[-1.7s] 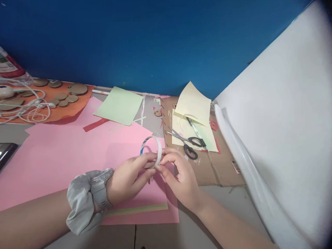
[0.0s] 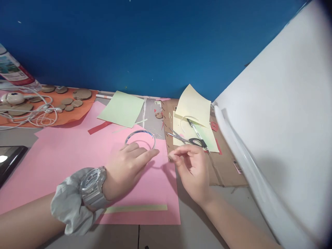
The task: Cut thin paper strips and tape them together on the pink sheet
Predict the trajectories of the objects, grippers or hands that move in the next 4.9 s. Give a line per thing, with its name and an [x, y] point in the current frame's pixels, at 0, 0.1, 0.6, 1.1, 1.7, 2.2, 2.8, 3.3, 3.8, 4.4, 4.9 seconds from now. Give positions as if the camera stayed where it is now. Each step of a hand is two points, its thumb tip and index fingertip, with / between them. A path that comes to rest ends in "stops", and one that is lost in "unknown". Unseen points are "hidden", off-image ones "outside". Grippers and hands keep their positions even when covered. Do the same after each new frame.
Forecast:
white tape roll: [140, 141] [138, 139] [137, 137] [123, 132] [113, 149] stops
left hand: [150, 158]/[157, 151] [149, 157]/[154, 150] [146, 156]/[153, 136] [138, 140]/[138, 140] [120, 161]/[120, 158] [120, 162]/[119, 161] [121, 163]/[118, 160] [117, 163]/[114, 163] [111, 164]/[111, 163] stops
right hand: [174, 156]/[177, 151] [171, 156]/[170, 151] [167, 155]/[165, 156] [170, 146]/[169, 149] [160, 153]/[158, 157] stops

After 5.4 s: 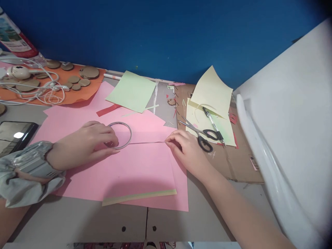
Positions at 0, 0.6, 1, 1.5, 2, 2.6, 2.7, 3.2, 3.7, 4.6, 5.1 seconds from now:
white tape roll: [119, 136] [114, 138] [111, 138] [110, 136] [110, 136] [108, 136] [107, 136] [106, 136] [105, 135] stops
left hand: [117, 149]/[115, 147] [107, 151]/[105, 151] [106, 152]/[102, 150] [105, 148]/[102, 148] [105, 148]/[100, 148] [104, 148]/[100, 148] [105, 149]/[100, 148] [106, 150]/[99, 146] [106, 148]/[99, 143] [106, 149]/[100, 141] [106, 148]/[100, 145]

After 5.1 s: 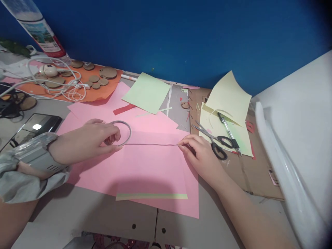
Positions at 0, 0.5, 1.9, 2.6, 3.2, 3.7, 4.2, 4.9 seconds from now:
white tape roll: [119, 133] [119, 132] [122, 107] [87, 89] [113, 102] [135, 118] [140, 121] [148, 127]
black-handled scissors: [213, 138] [213, 138] [213, 138] [213, 138] [217, 140] [214, 137] [185, 146] [181, 147]
left hand: [121, 146]/[115, 142] [123, 144]/[119, 147] [133, 117]/[134, 114] [101, 105]/[107, 102] [125, 118]/[132, 126] [138, 135]/[144, 130] unknown
right hand: [182, 145]/[179, 146] [182, 145]/[179, 146] [212, 146]/[205, 142] [180, 164]/[170, 154] [229, 151]/[228, 152] [221, 140]/[219, 128] [195, 148]/[193, 133] [191, 149]/[189, 142]

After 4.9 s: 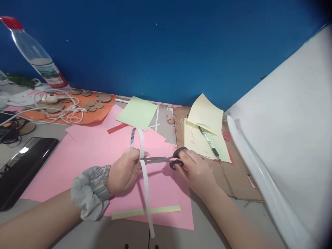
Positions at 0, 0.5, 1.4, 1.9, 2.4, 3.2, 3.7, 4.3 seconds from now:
white tape roll: [137, 143] [137, 142] hidden hidden [141, 141] [145, 140] stops
right hand: [176, 160]/[174, 154] [178, 161]/[175, 153] [178, 161]/[174, 153] [176, 161]/[174, 156] [175, 162]/[172, 160] [173, 167]/[173, 167] [174, 168]/[172, 171] [171, 166]/[170, 168]

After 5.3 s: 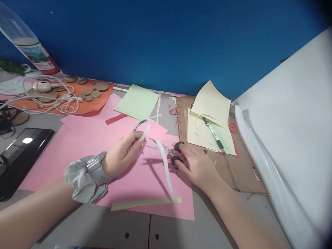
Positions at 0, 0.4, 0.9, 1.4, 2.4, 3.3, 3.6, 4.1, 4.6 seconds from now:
white tape roll: [141, 131] [127, 122] [123, 122] stops
black-handled scissors: [167, 151] [169, 150] [165, 150] [163, 152] [202, 132] stops
white tape strip: [167, 168] [159, 168] [151, 173] [128, 178] [166, 143] [159, 149] [156, 143] [146, 156] [225, 245]
left hand: [141, 140]/[144, 144] [133, 129]/[128, 136] [140, 146]/[151, 139] [139, 144]/[148, 144] [138, 138]/[134, 144] [137, 140]/[137, 151] [131, 133]/[132, 145] [148, 166]/[146, 157] [130, 156]/[128, 133]
right hand: [177, 158]/[175, 152] [177, 158]/[175, 152] [175, 157]/[173, 152] [173, 159]/[172, 154] [214, 138]/[210, 134] [182, 148]/[180, 152] [197, 141]/[195, 141] [159, 153]/[152, 159] [173, 212]/[178, 223]

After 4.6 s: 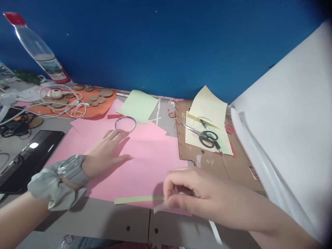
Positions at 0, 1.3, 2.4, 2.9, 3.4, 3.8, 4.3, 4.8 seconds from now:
small pink sheet with yellow-green edge strip: [148, 169] [164, 172] [156, 169] [165, 166] [167, 164] stops
white tape strip: [210, 223] [184, 166] [152, 143] [159, 143] [162, 143] stops
left hand: [132, 155]/[130, 134] [150, 135]/[156, 136] [148, 143]/[151, 146] [148, 144]/[156, 144] [151, 144]/[159, 138] [150, 143]/[156, 143] [150, 143]/[157, 141] [151, 142]/[160, 143]
right hand: [168, 198]/[172, 208] [158, 151]/[165, 155] [154, 141]/[158, 148] stops

